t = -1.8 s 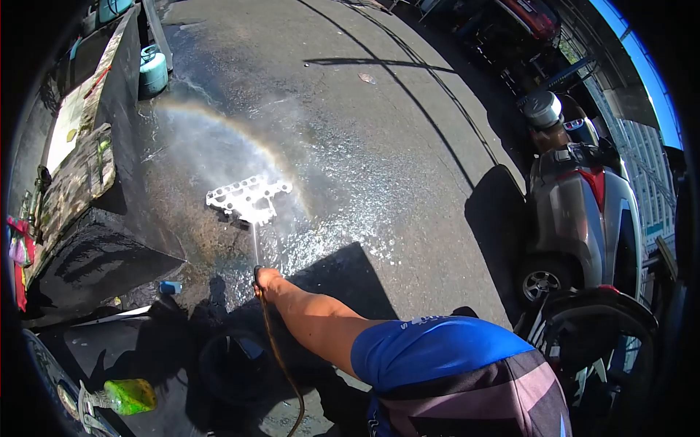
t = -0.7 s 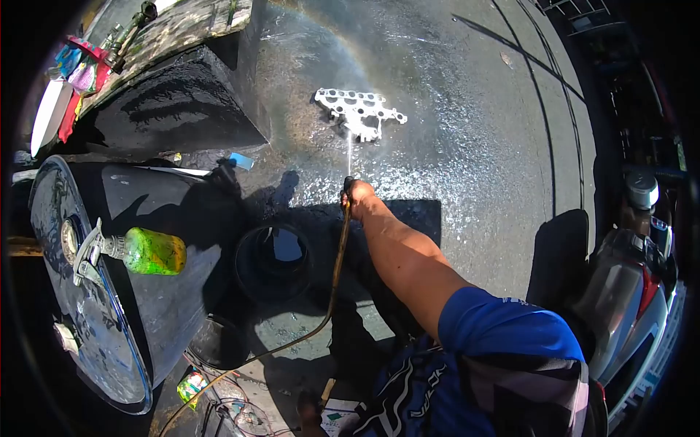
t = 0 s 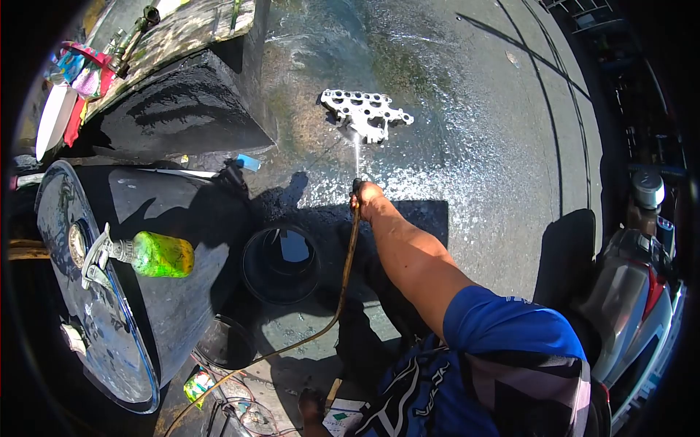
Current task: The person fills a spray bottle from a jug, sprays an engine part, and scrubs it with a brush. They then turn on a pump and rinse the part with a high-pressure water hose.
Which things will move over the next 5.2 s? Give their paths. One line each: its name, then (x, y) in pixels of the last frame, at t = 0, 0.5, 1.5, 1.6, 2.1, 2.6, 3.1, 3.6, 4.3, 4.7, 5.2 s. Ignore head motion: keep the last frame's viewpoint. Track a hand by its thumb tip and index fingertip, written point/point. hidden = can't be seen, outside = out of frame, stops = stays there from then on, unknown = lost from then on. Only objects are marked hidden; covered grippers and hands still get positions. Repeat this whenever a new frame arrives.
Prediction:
silver engine intake manifold: (365, 114) (365, 114) (365, 114) (365, 114) (365, 114) (363, 109) (350, 112) (286, 133) (296, 126) stops
yellow pressure hose with black nozzle: (357, 193) (357, 192) (359, 220) (359, 218) (342, 160) (332, 130) (335, 133) (327, 128) (333, 126) (389, 164) (453, 235)
left hand: (319, 398)/(316, 392) (321, 397)/(317, 390) (351, 277)/(347, 268) (354, 270)/(354, 264) (354, 197)/(352, 205) (346, 152)/(345, 155) (349, 152)/(344, 153) (344, 146)/(340, 148) (352, 153)/(348, 158) (413, 210)/(405, 203) (407, 410)/(400, 408)
right hand: (357, 182)/(356, 188) (358, 180)/(356, 188) (357, 201)/(357, 208) (357, 202)/(356, 209) (344, 154)/(337, 163) (376, 114)/(376, 105) (357, 116)/(359, 106) (300, 134)/(298, 133) (335, 130)/(332, 134) (391, 185)/(388, 174) (462, 239)/(452, 238)

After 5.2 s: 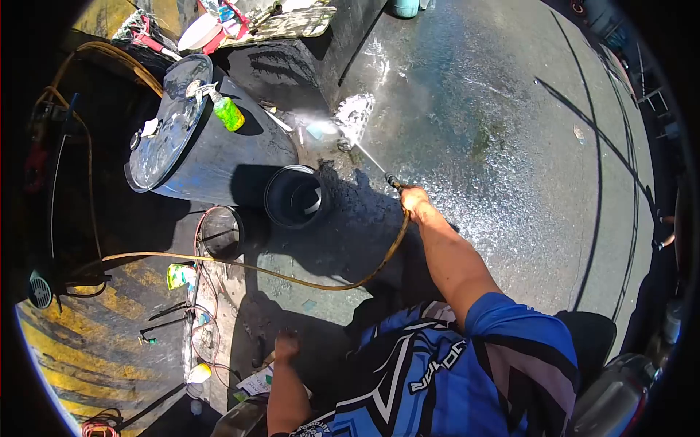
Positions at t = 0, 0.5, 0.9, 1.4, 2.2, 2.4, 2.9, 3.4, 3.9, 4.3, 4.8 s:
yellow pressure hose with black nozzle: (398, 186) (420, 186) (440, 169) (435, 179) (414, 167) (406, 148) (362, 119) (344, 126) (367, 156) (377, 174) (397, 180)
left hand: (298, 334)/(295, 331) (331, 379)/(334, 381) (342, 378)/(339, 376) (351, 380)/(348, 377) (349, 382)/(346, 380) (350, 382)/(348, 379) (314, 378)/(316, 376) (286, 376)/(290, 375) (278, 370)/(282, 369) (285, 375)/(288, 375) (308, 391)/(311, 390)
right hand: (404, 192)/(398, 189) (427, 191)/(423, 190) (447, 176)/(444, 179) (441, 185)/(439, 189) (419, 176)/(418, 180) (417, 158)/(415, 159) (370, 118)/(373, 120) (349, 125)/(355, 128) (377, 162)/(383, 163) (384, 183)/(388, 182) (403, 193)/(403, 189)

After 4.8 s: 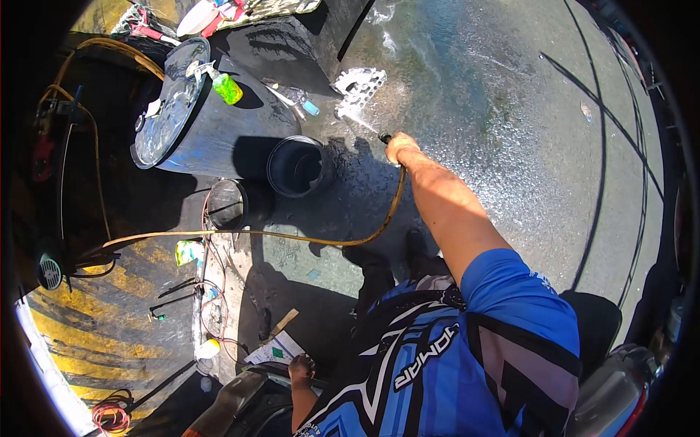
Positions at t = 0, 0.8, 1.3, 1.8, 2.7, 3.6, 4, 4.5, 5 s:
yellow pressure hose with black nozzle: (388, 140) (405, 134) (408, 132) (415, 128) (424, 121) (426, 120) stops
right hand: (394, 152)/(395, 149) (409, 148)/(408, 144) (414, 148)/(412, 145) (419, 142)/(418, 139) (427, 134)/(428, 132) (429, 131)/(429, 130) stops

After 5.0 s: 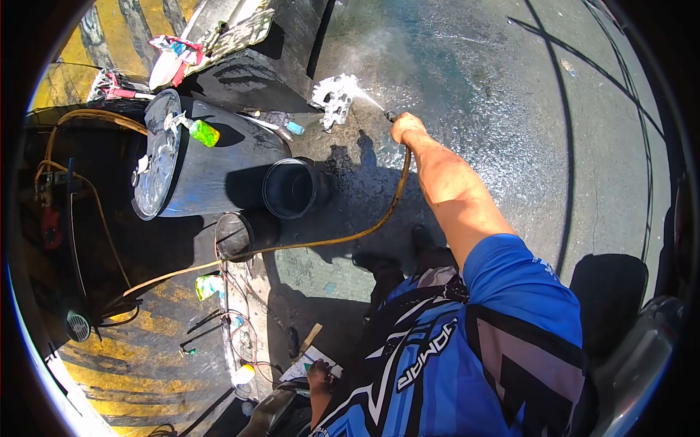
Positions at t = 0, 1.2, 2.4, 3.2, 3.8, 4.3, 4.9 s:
yellow pressure hose with black nozzle: (394, 118) (388, 128) (391, 131) (391, 123) (388, 128) (387, 135) (392, 127)
right hand: (400, 130)/(400, 128) (399, 138)/(397, 137) (397, 144)/(397, 140) (399, 137)/(399, 132) (398, 140)/(398, 137) (395, 144)/(396, 141) (398, 135)/(399, 135)

